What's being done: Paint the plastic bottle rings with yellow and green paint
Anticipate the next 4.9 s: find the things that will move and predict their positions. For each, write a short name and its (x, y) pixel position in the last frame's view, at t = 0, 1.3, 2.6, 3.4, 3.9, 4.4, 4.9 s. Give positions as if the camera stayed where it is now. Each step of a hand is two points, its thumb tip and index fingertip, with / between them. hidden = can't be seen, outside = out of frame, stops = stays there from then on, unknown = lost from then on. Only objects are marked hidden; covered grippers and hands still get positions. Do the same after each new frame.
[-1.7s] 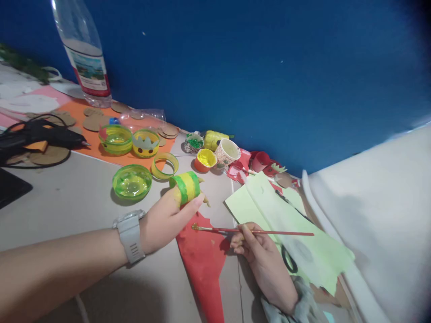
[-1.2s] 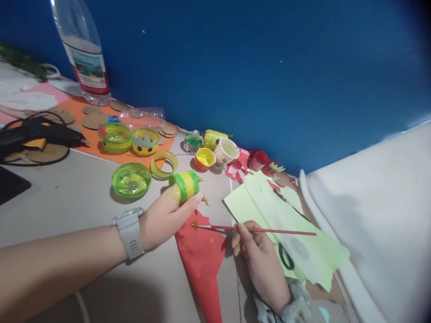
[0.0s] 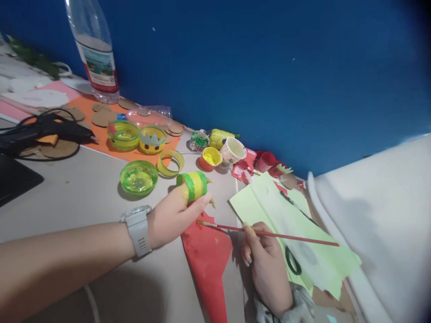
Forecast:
red-handled paintbrush: (267, 234) (266, 234) (267, 236) (266, 233) (276, 234) (277, 235) (282, 235)
green and yellow striped bottle ring: (193, 186) (196, 188) (198, 188) (203, 188) (201, 187) (211, 196) (210, 212)
folded red paper sheet: (208, 256) (208, 256) (208, 256) (208, 256) (208, 256) (211, 270) (204, 299)
left hand: (211, 191)/(213, 202) (213, 194)/(216, 206) (216, 194)/(220, 202) (219, 195)/(220, 203) (213, 197)/(215, 198) (231, 227)/(228, 209) (214, 290)/(233, 211)
right hand: (246, 223)/(249, 239) (247, 220)/(254, 242) (255, 222)/(257, 241) (254, 224)/(255, 240) (264, 225)/(265, 240) (267, 225)/(268, 239) (272, 228)/(273, 243)

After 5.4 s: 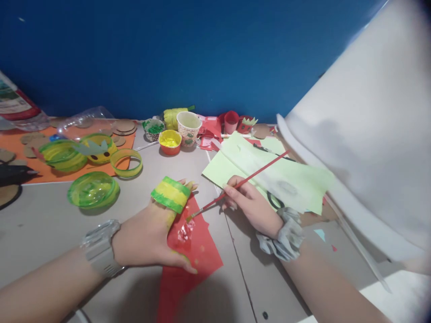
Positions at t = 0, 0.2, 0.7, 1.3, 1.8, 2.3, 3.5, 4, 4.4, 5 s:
red-handled paintbrush: (238, 186) (242, 184) (236, 189) (236, 189) (243, 182) (248, 181) (245, 184) (244, 186) (247, 185) (259, 176)
left hand: (195, 269)/(192, 185) (195, 264)/(193, 185) (194, 256)/(194, 188) (192, 253)/(193, 186) (195, 253)/(192, 188) (193, 254)/(194, 187) (195, 255)/(196, 191) (196, 256)/(196, 190) (195, 252)/(195, 188) (194, 251)/(194, 188)
right hand: (225, 184)/(231, 193) (227, 183)/(234, 195) (224, 189)/(231, 198) (225, 186)/(233, 195) (229, 182)/(236, 190) (231, 181)/(239, 190) (230, 184)/(240, 193) (229, 186)/(240, 195) (231, 185)/(242, 195) (239, 176)/(247, 188)

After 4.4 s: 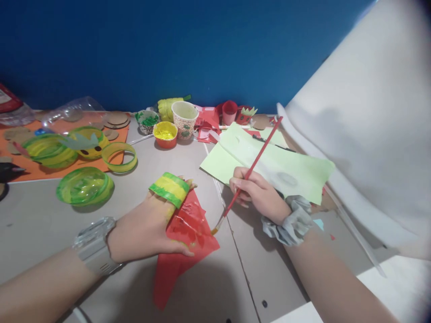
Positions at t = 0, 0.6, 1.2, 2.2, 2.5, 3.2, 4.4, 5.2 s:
red-handled paintbrush: (246, 177) (259, 167) (259, 172) (268, 183) (257, 191) (253, 196) (262, 187) (256, 189)
left hand: (194, 246)/(192, 182) (193, 246)/(192, 182) (193, 249)/(190, 181) (193, 250)/(189, 179) (195, 255)/(189, 176) (195, 259)/(189, 179) (193, 255)/(183, 175) (194, 253)/(188, 176)
right hand: (230, 178)/(241, 187) (238, 167)/(246, 179) (231, 177)/(230, 186) (222, 191)/(221, 200) (217, 198)/(216, 207) (218, 202)/(217, 212) (227, 195)/(229, 208) (222, 197)/(223, 211)

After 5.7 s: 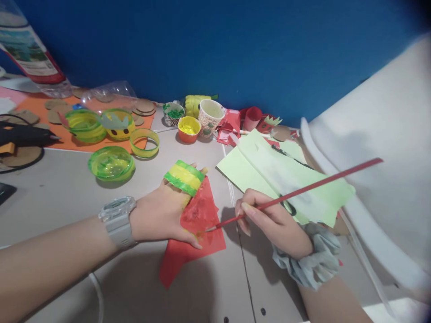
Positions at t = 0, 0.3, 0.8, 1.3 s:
red-handled paintbrush: (286, 197) (281, 202) (277, 198) (284, 188)
green and yellow striped bottle ring: (185, 178) (183, 179) (174, 164) (184, 180)
left hand: (207, 247)/(208, 171) (206, 246)/(204, 174) (207, 207)/(200, 158) (162, 170)/(203, 166)
right hand: (244, 205)/(245, 219) (243, 204)/(242, 218) (246, 200)/(246, 214) (287, 177)/(267, 191)

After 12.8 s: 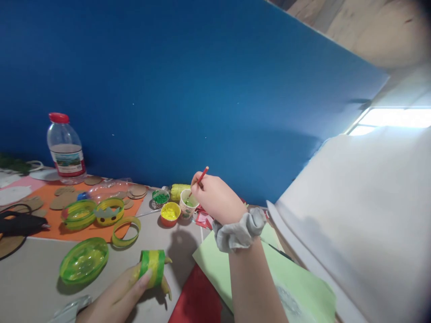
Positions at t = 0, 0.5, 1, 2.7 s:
red-handled paintbrush: (199, 180) (198, 182) (223, 166) hidden
green and yellow striped bottle ring: (152, 268) (154, 270) (152, 266) (153, 256)
left hand: (151, 276)/(163, 266) (150, 280)/(160, 272) (146, 268)/(164, 264) (146, 259)/(169, 264)
right hand: (200, 182)/(195, 191) (200, 180)/(193, 190) (215, 168)/(211, 181) unknown

